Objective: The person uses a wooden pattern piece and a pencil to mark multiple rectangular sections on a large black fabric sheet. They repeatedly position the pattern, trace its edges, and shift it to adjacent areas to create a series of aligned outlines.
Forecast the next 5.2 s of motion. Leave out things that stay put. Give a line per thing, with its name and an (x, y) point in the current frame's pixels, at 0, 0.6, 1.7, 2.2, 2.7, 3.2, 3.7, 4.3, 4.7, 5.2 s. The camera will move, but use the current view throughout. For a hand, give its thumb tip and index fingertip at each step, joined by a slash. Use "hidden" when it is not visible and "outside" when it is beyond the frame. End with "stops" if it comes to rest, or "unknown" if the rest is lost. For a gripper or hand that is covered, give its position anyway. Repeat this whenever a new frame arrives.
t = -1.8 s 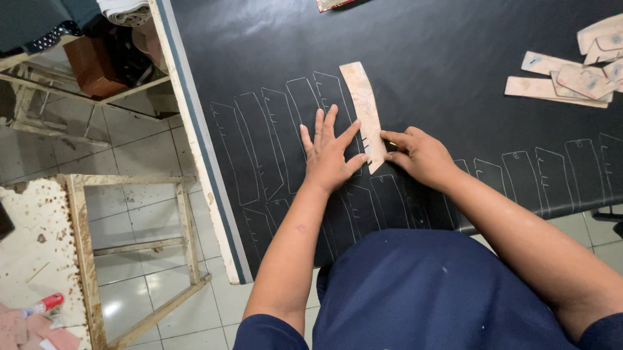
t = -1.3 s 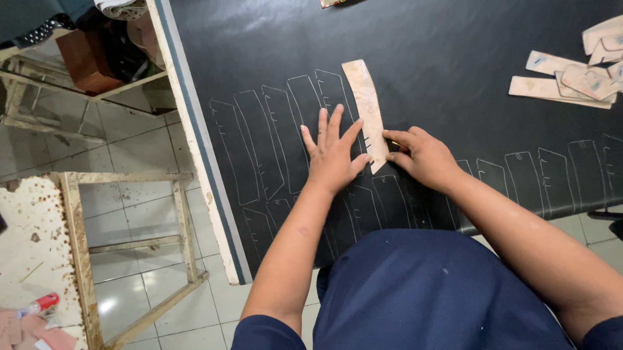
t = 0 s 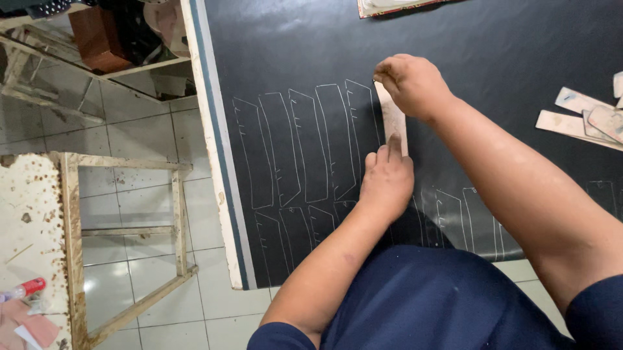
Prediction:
notched wooden pattern piece: (393, 129) (393, 130) (394, 130) (394, 130) (393, 129) (392, 130) (387, 132) (420, 129) stops
short yellow pencil: (378, 79) (398, 72) (397, 193) (399, 178) (396, 160) (407, 156) (425, 164) (455, 150) (447, 155) (448, 157)
left hand: (402, 174)/(400, 168) (400, 172)/(400, 165) (387, 160)/(393, 158) (385, 158)/(392, 160) (387, 155)/(391, 158) (380, 154)/(390, 153) (395, 157)/(387, 142) (411, 168)/(408, 123) (410, 167)/(406, 129) (410, 168)/(407, 128)
right hand: (376, 76)/(377, 73) (400, 67)/(401, 64) (403, 197)/(400, 189) (406, 184)/(403, 178) (403, 165)/(402, 159) (410, 155)/(409, 152) (425, 165)/(411, 164) (432, 155)/(434, 148) (431, 159)/(433, 145) (429, 163)/(432, 145)

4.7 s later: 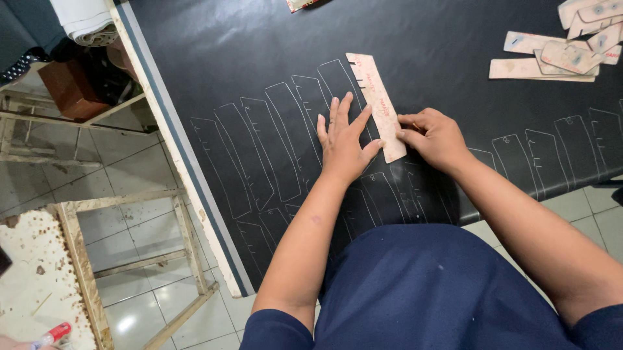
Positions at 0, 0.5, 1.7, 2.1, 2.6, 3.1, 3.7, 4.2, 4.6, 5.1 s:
short yellow pencil: (416, 125) (417, 127) (413, 126) (380, 120) (368, 85) (367, 82) (364, 68) (359, 64) (361, 53) (387, 80)
left hand: (382, 146)/(369, 108) (382, 146)/(370, 108) (383, 146)/(380, 123) (400, 152)/(384, 130) (399, 151)/(393, 129) (398, 145)/(394, 124) (400, 147)/(395, 128) (399, 149)/(395, 132) (400, 148)/(396, 132) (394, 145)/(395, 122)
right hand: (401, 133)/(400, 118) (400, 137)/(400, 119) (401, 135)/(398, 119) (380, 115)/(381, 113) (373, 82)/(374, 78) (371, 81)/(373, 78) (363, 68)/(366, 66) (360, 57)/(363, 55) (364, 50)/(365, 48) (391, 78)/(392, 74)

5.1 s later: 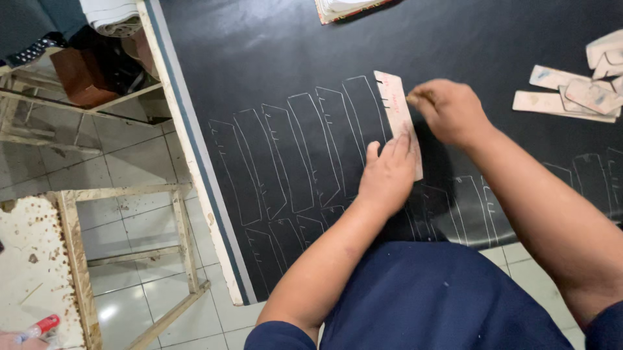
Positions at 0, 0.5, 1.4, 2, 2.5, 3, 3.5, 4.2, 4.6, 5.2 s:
notched wooden pattern piece: (402, 124) (401, 125) (401, 125) (397, 124) (446, 154) (420, 114) stops
short yellow pencil: (409, 99) (427, 176) (407, 181) (440, 159) (476, 148) (449, 129) (442, 141) stops
left hand: (409, 164)/(412, 142) (406, 172)/(404, 134) (384, 140)/(400, 139) (395, 163)/(385, 149) (414, 141)/(424, 129) (419, 157)/(412, 120) stops
right hand: (413, 99)/(414, 94) (435, 182)/(433, 176) (414, 185)/(411, 178) (432, 163)/(417, 167) (476, 151)/(456, 163) (435, 138)/(438, 130) (437, 155)/(432, 132) (439, 159)/(431, 132) stops

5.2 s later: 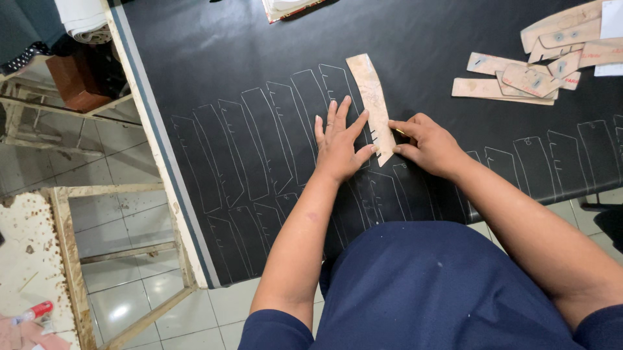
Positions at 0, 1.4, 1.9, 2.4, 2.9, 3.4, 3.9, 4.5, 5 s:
short yellow pencil: (400, 132) (370, 120) (354, 57) (361, 53) (374, 51) (400, 132) (400, 152) (385, 154) (381, 139)
left hand: (375, 150)/(367, 113) (398, 150)/(382, 131) (393, 145)/(388, 133) (391, 147)/(387, 133) (396, 148)/(389, 129) (387, 151)/(387, 138) (375, 136)/(380, 136) (371, 132)/(379, 133) (370, 129)/(380, 131)
right hand: (396, 149)/(389, 123) (369, 117)/(372, 114) (354, 54)/(355, 50) (366, 49)/(367, 45) (376, 48)/(378, 46) (404, 136)/(403, 131) (406, 158)/(403, 154) (393, 159)/(390, 153) (389, 142)/(386, 137)

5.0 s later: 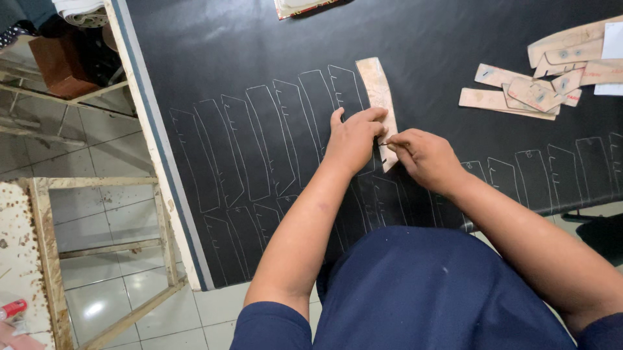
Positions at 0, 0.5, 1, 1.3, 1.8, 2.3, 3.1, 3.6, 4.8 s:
notched wooden pattern piece: (383, 113) (382, 113) (382, 113) (377, 114) (408, 111) stops
short yellow pencil: (385, 144) (384, 134) (407, 142) (415, 146) (442, 129) (435, 128) (436, 131) (433, 132) (402, 87)
left hand: (373, 133)/(383, 136) (368, 134)/(381, 134) (368, 142)/(379, 128) (384, 141)/(370, 126) (395, 134)/(391, 93) (401, 150)/(396, 114) (400, 146)/(397, 117) (400, 146)/(396, 117) (420, 150)/(417, 128)
right hand: (393, 148)/(390, 142) (391, 137)/(390, 131) (413, 136)/(406, 142) (416, 149)/(400, 153) (429, 137)/(424, 137) (417, 135)/(421, 122) (419, 140)/(421, 125) (418, 141)/(419, 127) (404, 82)/(407, 82)

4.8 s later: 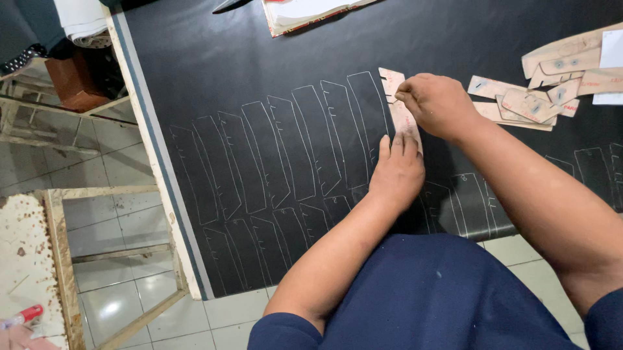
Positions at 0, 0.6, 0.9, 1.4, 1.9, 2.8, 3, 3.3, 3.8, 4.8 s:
notched wooden pattern piece: (404, 121) (404, 121) (405, 121) (404, 121) (404, 121) (403, 122) (403, 122) (402, 122) (402, 123) (391, 130)
short yellow pencil: (396, 98) (390, 89) (388, 77) (384, 67) (409, 74) (423, 176) (411, 179) (411, 180) (405, 136) hidden
left hand: (417, 160)/(414, 137) (416, 162)/(412, 147) (417, 163)/(412, 152) (416, 161)/(412, 152) (415, 160)/(413, 149) (401, 161)/(406, 133) (395, 150)/(405, 136) (385, 143)/(405, 134) (384, 144)/(402, 133) (396, 164)/(381, 125)
right hand: (398, 93)/(401, 93) (393, 85)/(396, 84) (390, 74)/(391, 72) (386, 63)/(387, 63) (412, 70)/(414, 68) (431, 182)/(429, 176) (417, 184)/(416, 178) (416, 183)/(414, 177) (409, 142)/(410, 138) (477, 61)/(486, 46)

